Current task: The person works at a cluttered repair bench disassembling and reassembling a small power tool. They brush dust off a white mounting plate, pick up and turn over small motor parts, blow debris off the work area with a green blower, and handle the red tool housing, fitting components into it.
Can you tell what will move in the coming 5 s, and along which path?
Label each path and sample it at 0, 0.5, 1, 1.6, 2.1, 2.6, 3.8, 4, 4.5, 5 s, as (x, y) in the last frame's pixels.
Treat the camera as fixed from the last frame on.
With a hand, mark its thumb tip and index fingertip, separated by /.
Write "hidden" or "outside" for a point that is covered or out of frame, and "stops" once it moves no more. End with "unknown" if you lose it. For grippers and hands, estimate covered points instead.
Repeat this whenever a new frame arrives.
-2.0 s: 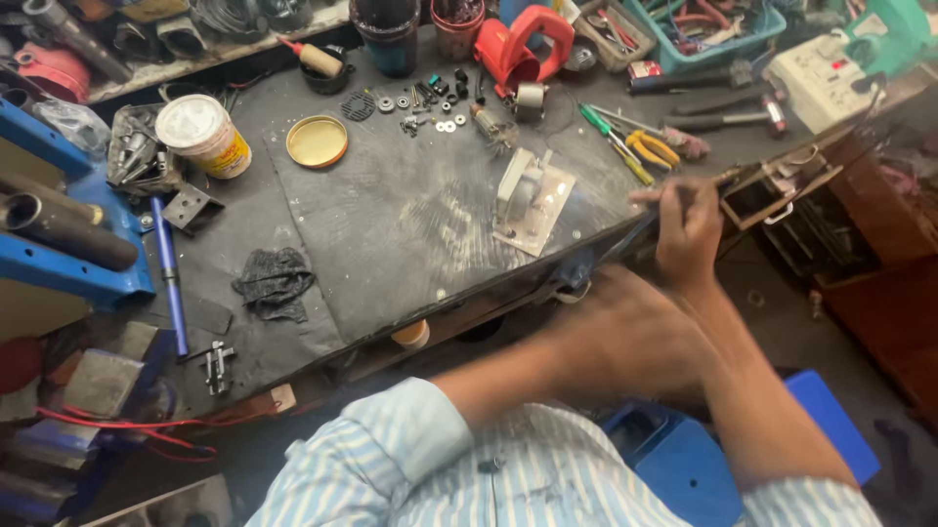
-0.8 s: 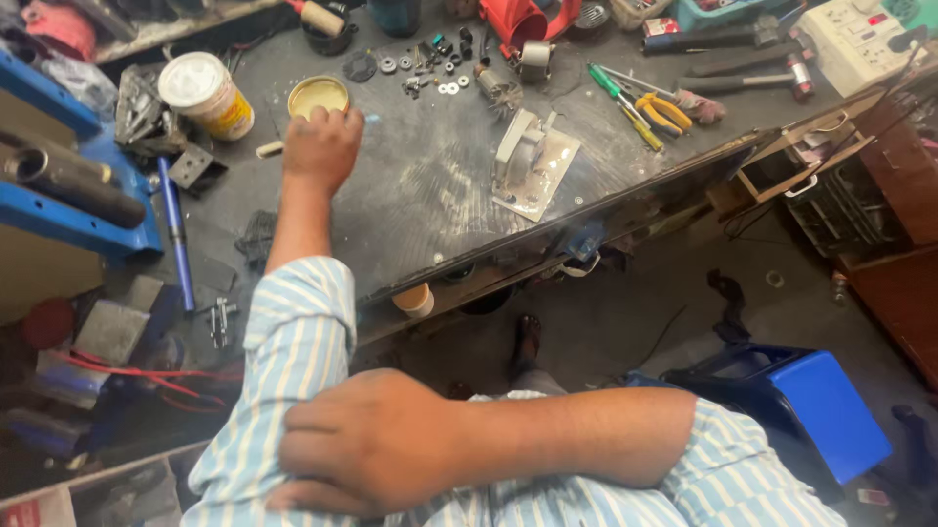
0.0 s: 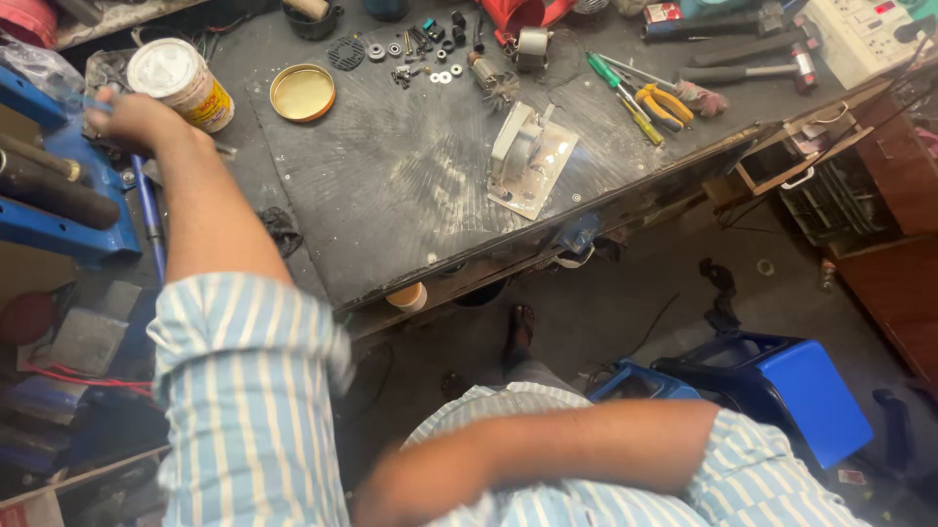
blue toothbrush: (111, 110) (322, 103) (325, 124) (176, 151) (342, 139) (432, 119) (682, 76) (575, 187) (517, 242) (526, 160)
white mounting plate with blade guard: (531, 161) (531, 161) (531, 161) (531, 161) (531, 161) (531, 161) (531, 161) (531, 161) (531, 161) (509, 179)
left hand: (91, 75)/(98, 63) (361, 87)/(360, 83) (374, 109)/(373, 104) (158, 131)/(151, 122) (385, 126)/(383, 126) (446, 112)/(433, 110) (756, 519)/outside (637, 357)/(631, 330) (532, 246)/(519, 211) (516, 238)/(457, 184)
right hand: outside/(387, 519) (302, 378)/(285, 339) (324, 362)/(311, 333) (364, 390)/(368, 357) (367, 485)/(322, 458) unknown

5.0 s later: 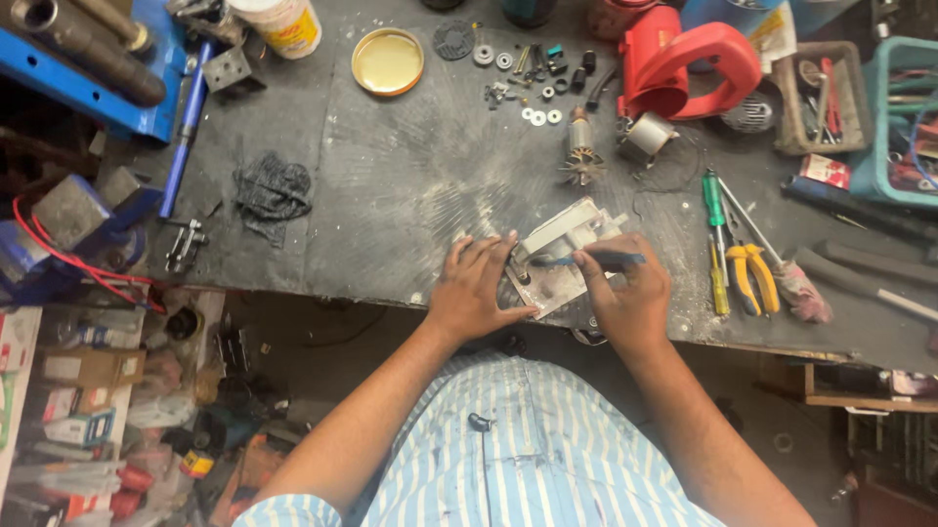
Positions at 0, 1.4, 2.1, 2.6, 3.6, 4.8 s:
blue toothbrush: (583, 259) (571, 262) (564, 263) (564, 248) hidden (560, 316)
right hand: (580, 254)/(590, 249) (563, 261)/(569, 260) (553, 263)/(554, 260) (545, 254)/(550, 247) (559, 251)/(565, 249) (580, 348)/(572, 321)

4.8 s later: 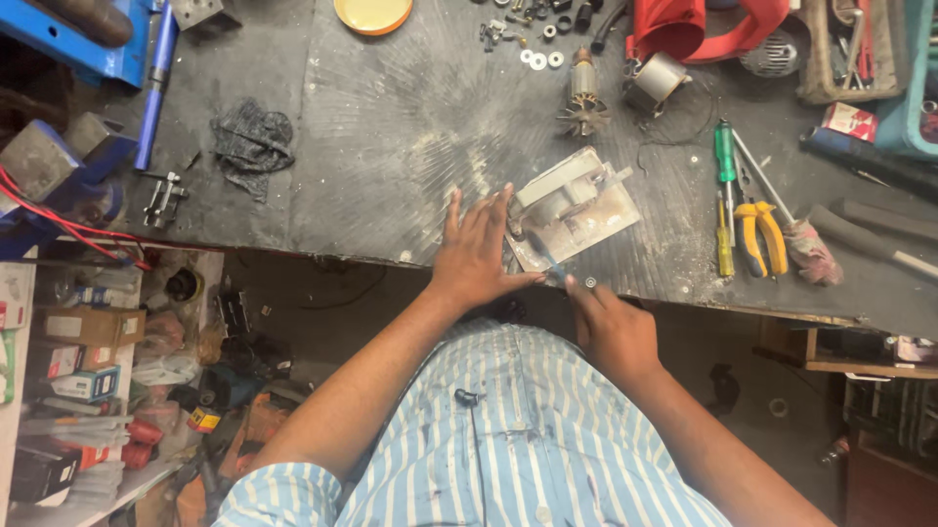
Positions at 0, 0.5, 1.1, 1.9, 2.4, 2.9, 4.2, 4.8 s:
blue toothbrush: (558, 272) (562, 280) (569, 262) (582, 264) (566, 212) (575, 198) (570, 209) (565, 203)
white mounting plate with blade guard: (570, 209) (569, 211) (580, 212) (585, 216) (587, 218) (580, 217) (563, 210) (562, 208)
left hand: (542, 284)/(501, 184) (540, 283)/(500, 186) (549, 284)/(510, 187) (534, 264)/(527, 188) (531, 250)/(533, 189) (528, 246)/(534, 190) (537, 289)/(513, 178) (532, 282)/(514, 176)
right hand: (578, 305)/(570, 278) (588, 316)/(574, 290) (597, 305)/(584, 276) (591, 289)/(601, 280) (583, 210)/(618, 187) (593, 191)/(593, 177) (565, 208)/(564, 202) (565, 195)/(574, 198)

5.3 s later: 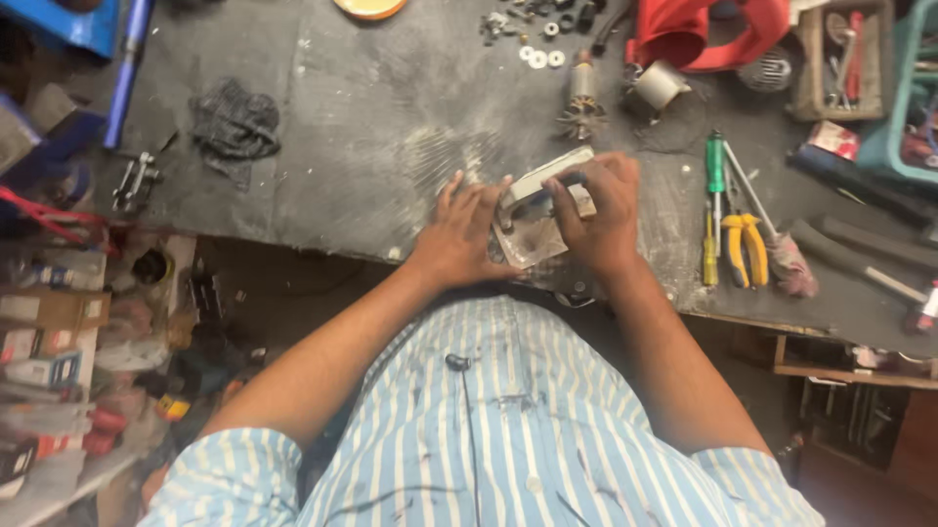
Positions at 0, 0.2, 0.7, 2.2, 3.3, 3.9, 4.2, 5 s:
blue toothbrush: (548, 192) hidden hidden (585, 198) (571, 181) (544, 204) (541, 204) (575, 203)
right hand: (550, 192)/(560, 190) (548, 190)/(561, 194) (530, 201)/(531, 193) (623, 186)/(642, 184) (576, 183)/(586, 174) (551, 200)/(556, 196) (559, 197)/(568, 196) (612, 182)/(633, 179)

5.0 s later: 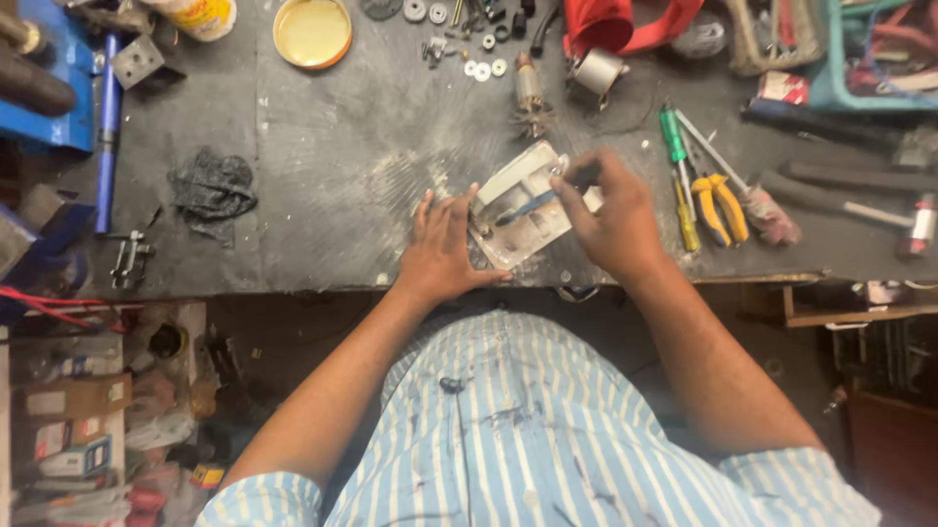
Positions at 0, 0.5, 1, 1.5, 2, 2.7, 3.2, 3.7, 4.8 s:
blue toothbrush: (539, 201) (590, 218) (563, 232) (592, 246) (611, 283) (449, 187) (466, 128) (510, 157) (512, 146)
white mounting plate with blade guard: (528, 209) (535, 208) (537, 215) (540, 216) (487, 196) (473, 192) (474, 199) (480, 205) (469, 199)
left hand: (508, 282)/(469, 183) (511, 276)/(473, 177) (494, 228)/(498, 173) (498, 231)/(506, 178) (443, 176)/(487, 146) (431, 193)/(442, 183) (448, 88)/(445, 107) (512, 122)/(520, 106) (528, 129)/(529, 116)
right hand: (570, 174)/(588, 167) (620, 233)/(633, 238) (573, 261)/(575, 245) (593, 273)/(600, 263) (605, 302)/(611, 290) (503, 254)/(522, 205) (486, 262)/(529, 172) stops

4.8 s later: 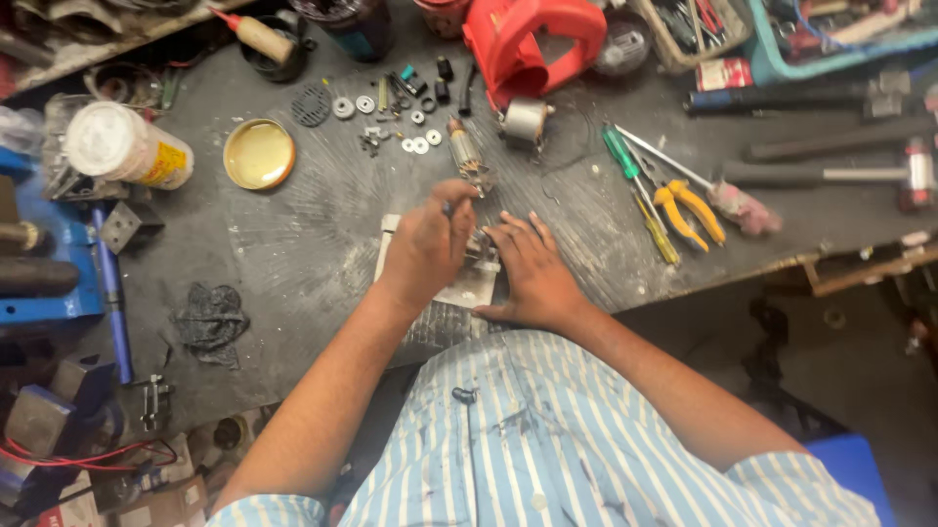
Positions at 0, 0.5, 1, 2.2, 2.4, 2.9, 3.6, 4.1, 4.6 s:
blue toothbrush: (454, 220) (459, 214) (447, 216) (360, 200) (382, 205) (395, 204) (464, 224) (454, 236) (454, 243)
left hand: (465, 201)/(463, 187) (471, 204)/(466, 187) (464, 204)/(463, 192) (308, 168)/(325, 172) (323, 174)/(336, 180) (339, 171)/(352, 175) (477, 211)/(467, 208) (471, 215)/(465, 214) (471, 222)/(465, 220)

